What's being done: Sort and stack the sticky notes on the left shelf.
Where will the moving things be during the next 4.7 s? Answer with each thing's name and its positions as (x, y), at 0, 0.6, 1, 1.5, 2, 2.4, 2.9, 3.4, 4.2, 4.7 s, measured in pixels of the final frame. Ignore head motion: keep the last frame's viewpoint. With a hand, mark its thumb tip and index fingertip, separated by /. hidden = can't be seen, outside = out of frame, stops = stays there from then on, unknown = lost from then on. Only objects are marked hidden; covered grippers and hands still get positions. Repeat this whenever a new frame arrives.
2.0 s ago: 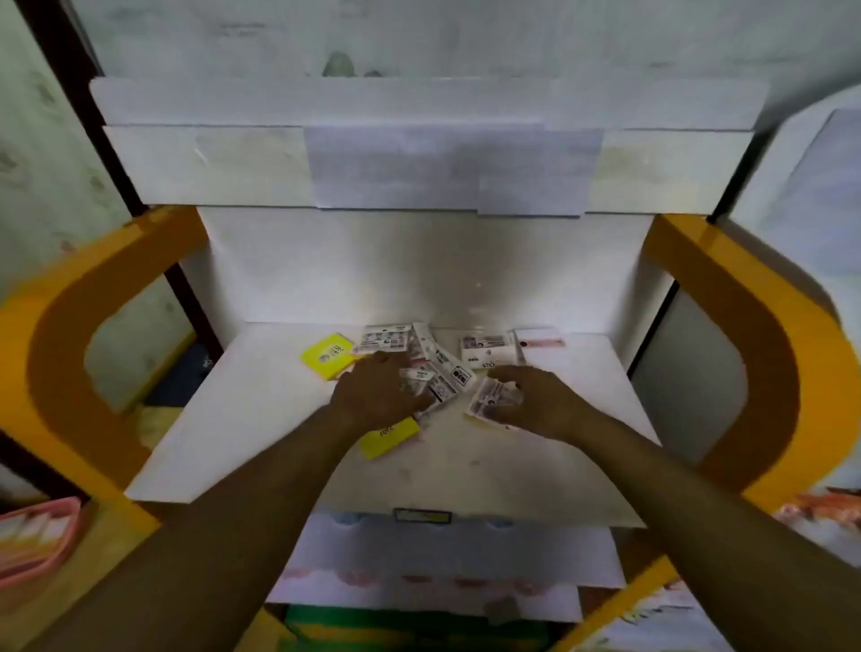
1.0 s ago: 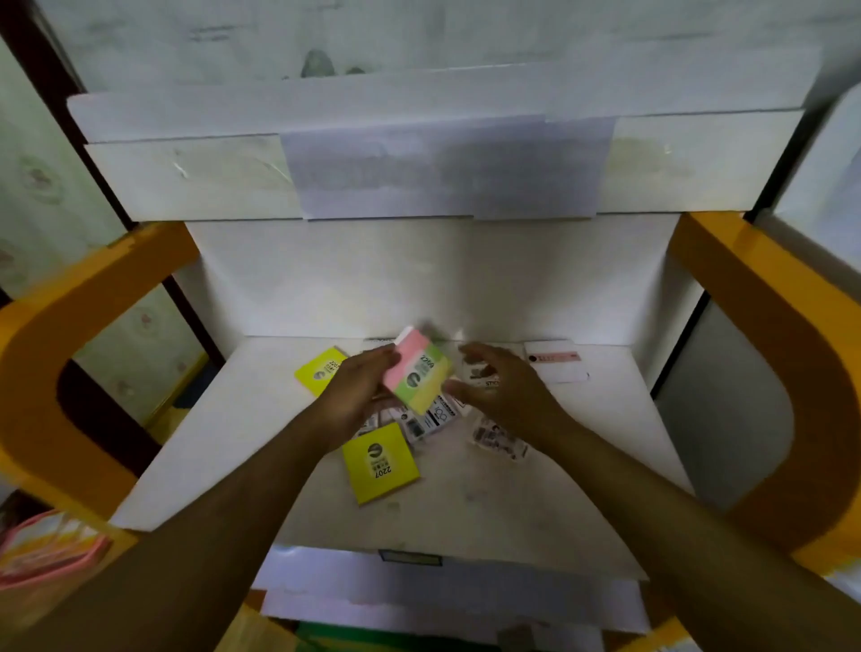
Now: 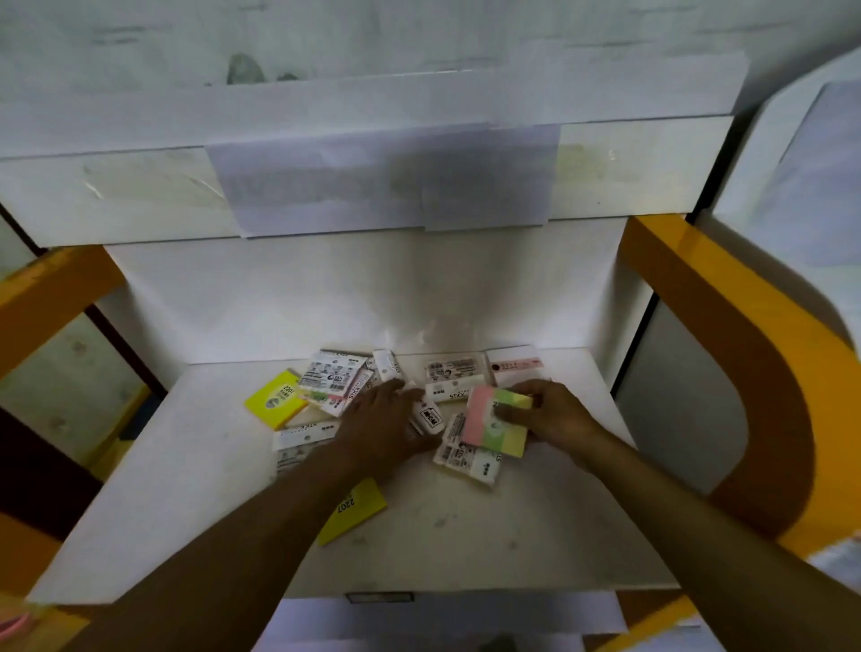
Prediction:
pink, green and yellow striped sticky note pack: (496, 421) (503, 414) (547, 408) (526, 387) (445, 401) (530, 370) hidden hidden (533, 378) (533, 378)
yellow sticky note pack: (455, 376) (464, 374) (468, 371) (443, 369) (386, 382) (396, 383) (423, 381) (518, 362) (440, 375) (446, 379)
white sticky note pack with pink band: (515, 366) (515, 366) (515, 366) (515, 366) (515, 366) (515, 366) (478, 375) (442, 383) (366, 390) (373, 375)
left hand: (441, 438)/(421, 387) (458, 399)/(458, 360) (455, 366)/(457, 344) (440, 337)/(442, 336) (381, 354)/(390, 351) (390, 354)/(396, 355) (413, 349)/(423, 348) (443, 399)/(438, 359) (366, 418)/(359, 361) (377, 405)/(371, 346)
right hand: (495, 410)/(502, 398) (502, 404)/(507, 385) (543, 388)/(551, 386) (537, 366)/(536, 360) (450, 375)/(450, 368) (539, 357)/(549, 358) (471, 347)/(477, 339) (529, 343)/(529, 347) (442, 360)/(457, 366) (416, 368)/(423, 356)

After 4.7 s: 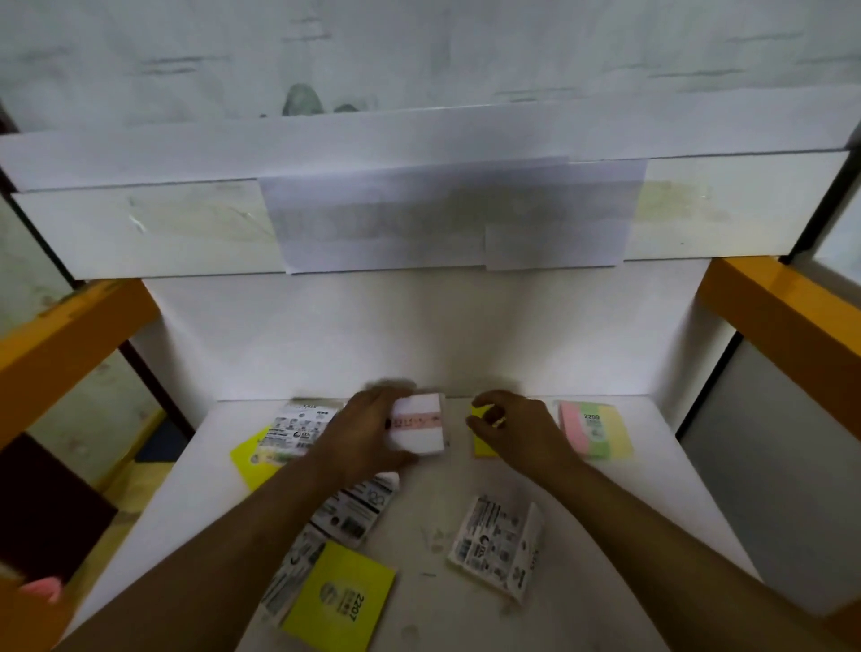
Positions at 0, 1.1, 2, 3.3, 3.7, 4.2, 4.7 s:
yellow sticky note pack: (496, 544) (484, 507) (504, 512) (492, 445) stops
yellow sticky note pack: (340, 600) (340, 600) (340, 600) (340, 600) (352, 547) (444, 448) (509, 415)
left hand: (422, 459)/(414, 390) (483, 542)/(483, 475) (471, 465)/(478, 477) (305, 499)/(328, 486) (318, 519)/(328, 506) (419, 449)/(432, 442) (451, 443)/(465, 434)
right hand: (467, 417)/(472, 403) (495, 529)/(491, 494) (515, 499)/(515, 473) (351, 553)/(349, 515) (324, 617)/(347, 498) (469, 446)/(479, 419) (530, 409)/(534, 402)

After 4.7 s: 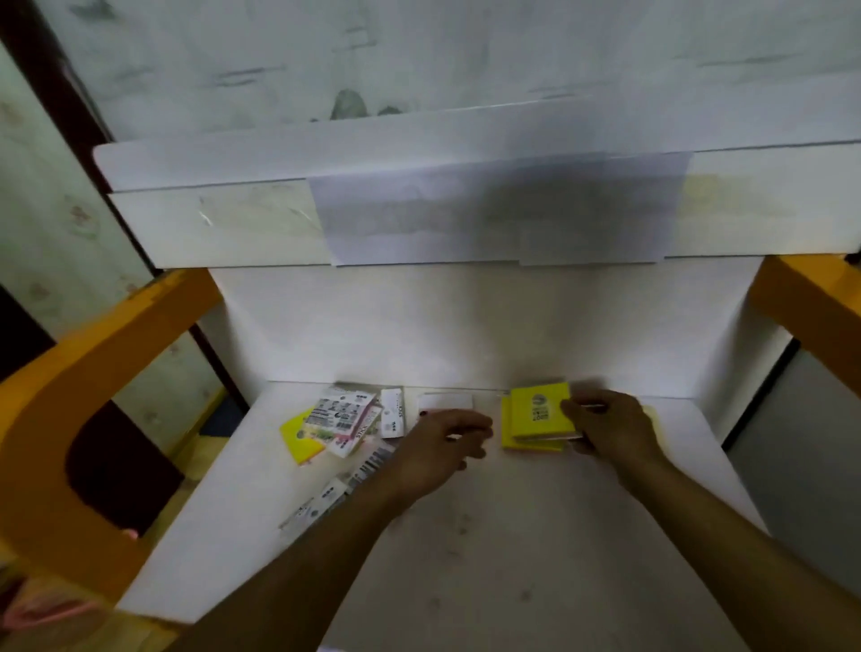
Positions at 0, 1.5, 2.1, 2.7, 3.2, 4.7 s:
pink, green and yellow striped sticky note pack: (339, 410) (363, 396) (634, 405) (631, 425) (646, 424) (646, 424)
yellow sticky note pack: (357, 430) hidden (359, 420) (366, 391) (446, 410) (539, 411)
left hand: (481, 432)/(495, 424) (318, 399)/(350, 400) (378, 440)/(355, 408) (374, 400)/(363, 386) (427, 383)/(442, 378) (329, 451)/(305, 413)
right hand: (563, 405)/(569, 398) (370, 398)/(371, 383) (657, 396)/(655, 387) (648, 407)/(660, 406) (450, 401)/(449, 382) (537, 397)/(565, 397)

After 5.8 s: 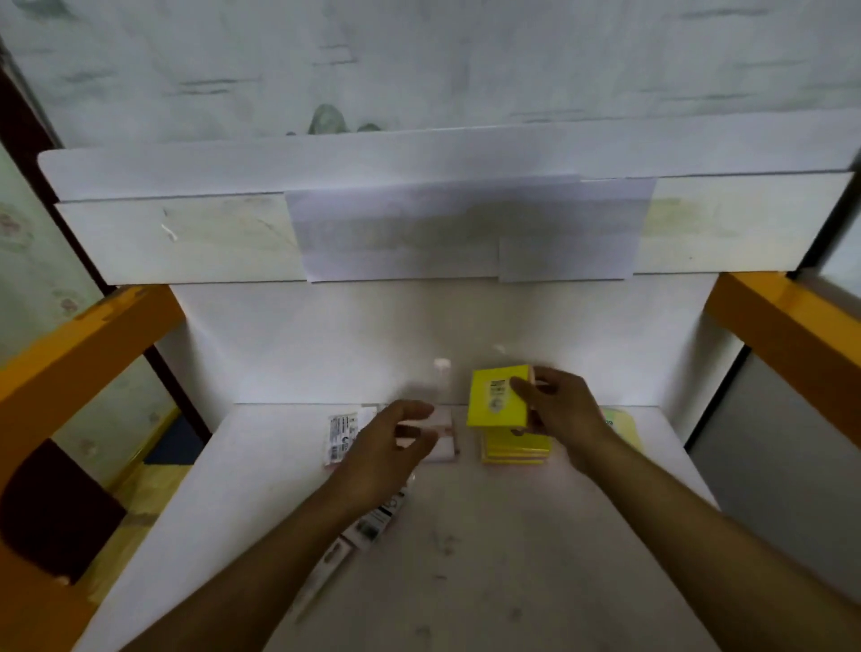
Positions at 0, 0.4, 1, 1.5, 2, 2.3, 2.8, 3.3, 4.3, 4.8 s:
yellow sticky note pack: (499, 397) (524, 413) (507, 420) (517, 414) (515, 422) stops
pink, green and yellow striped sticky note pack: (347, 436) (347, 436) (347, 436) (347, 436) (361, 433) (361, 434) (328, 434) (307, 411) (509, 371) (605, 422)
left hand: (433, 429)/(435, 410) (411, 444)/(423, 431) (488, 399)/(492, 401) (493, 401)/(484, 378) (359, 446)/(350, 418) (360, 458)/(366, 417) (338, 471)/(335, 398) (326, 417)/(309, 405) (380, 418)/(391, 428) (384, 486)/(379, 462)
right hand: (509, 384)/(512, 373) (529, 405)/(532, 378) (514, 415)/(522, 369) (536, 389)/(533, 385) (533, 393)/(536, 393) (537, 391)/(537, 390) (428, 430)/(419, 421) (384, 428)/(378, 417) (533, 373)/(543, 357) (618, 418)/(628, 415)

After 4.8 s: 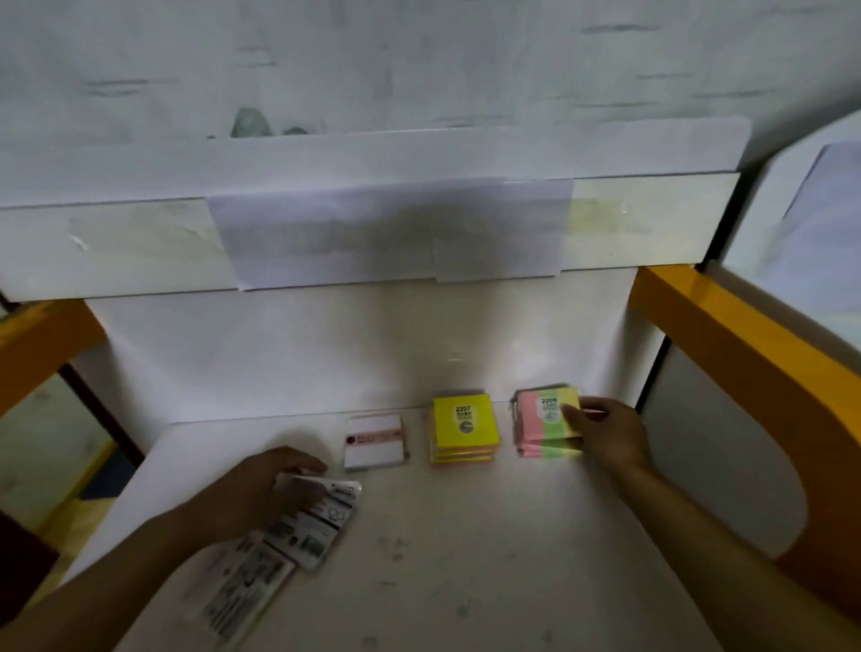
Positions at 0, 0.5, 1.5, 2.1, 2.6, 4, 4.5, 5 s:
white sticky note pack with pink band: (315, 520) (324, 477) (351, 425) (372, 426) (359, 436) (369, 432) stops
pink, green and yellow striped sticky note pack: (242, 589) (242, 589) (242, 589) (242, 589) (260, 560) (490, 447) (548, 410) (549, 421)
left hand: (327, 495)/(324, 472) (302, 433)/(312, 440) (326, 424)/(329, 401) (257, 491)/(254, 474) (266, 597)/(273, 502) (471, 438)/(466, 404) (443, 468)/(458, 459) (433, 482)/(451, 471)
right hand: (559, 410)/(569, 406) (527, 387)/(529, 381) (371, 414)/(373, 388) (384, 413)/(396, 402) (353, 426)/(351, 415) (496, 420)/(486, 411) (560, 389)/(568, 389) (555, 381)/(569, 377)

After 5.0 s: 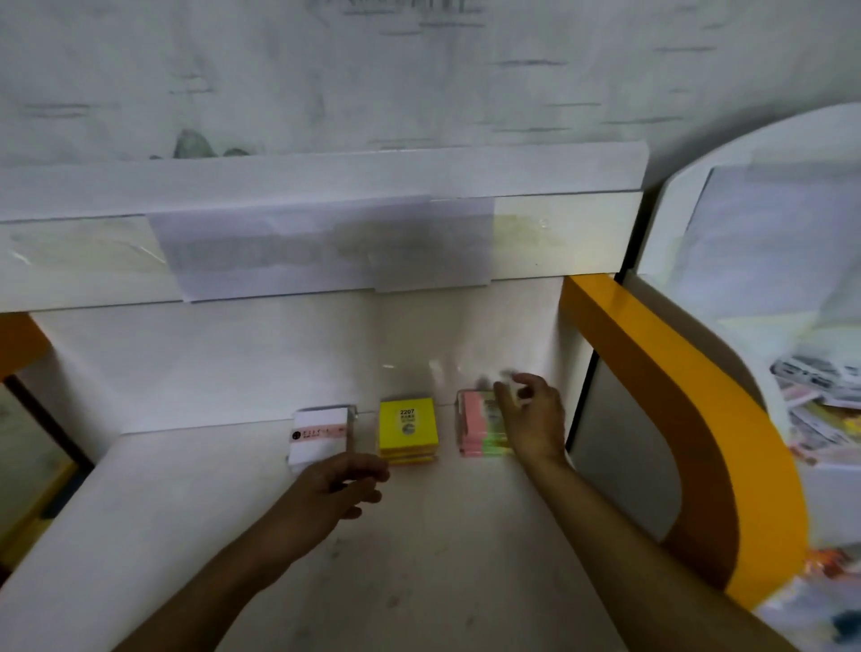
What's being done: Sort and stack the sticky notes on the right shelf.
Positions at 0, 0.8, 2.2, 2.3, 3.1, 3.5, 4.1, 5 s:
bunch of white sticky note packs with pink bands: hidden (850, 381) (850, 381) (849, 380) outside outside outside outside
left hand: (367, 480)/(385, 469) (825, 565)/outside outside (851, 413)/(848, 388) (859, 410)/(835, 367) outside (841, 346)/(860, 339) outside
right hand: (489, 383)/(504, 379) (854, 525)/(812, 485) (840, 405)/(826, 361) (843, 405)/(821, 367) outside/(838, 377) outside outside outside

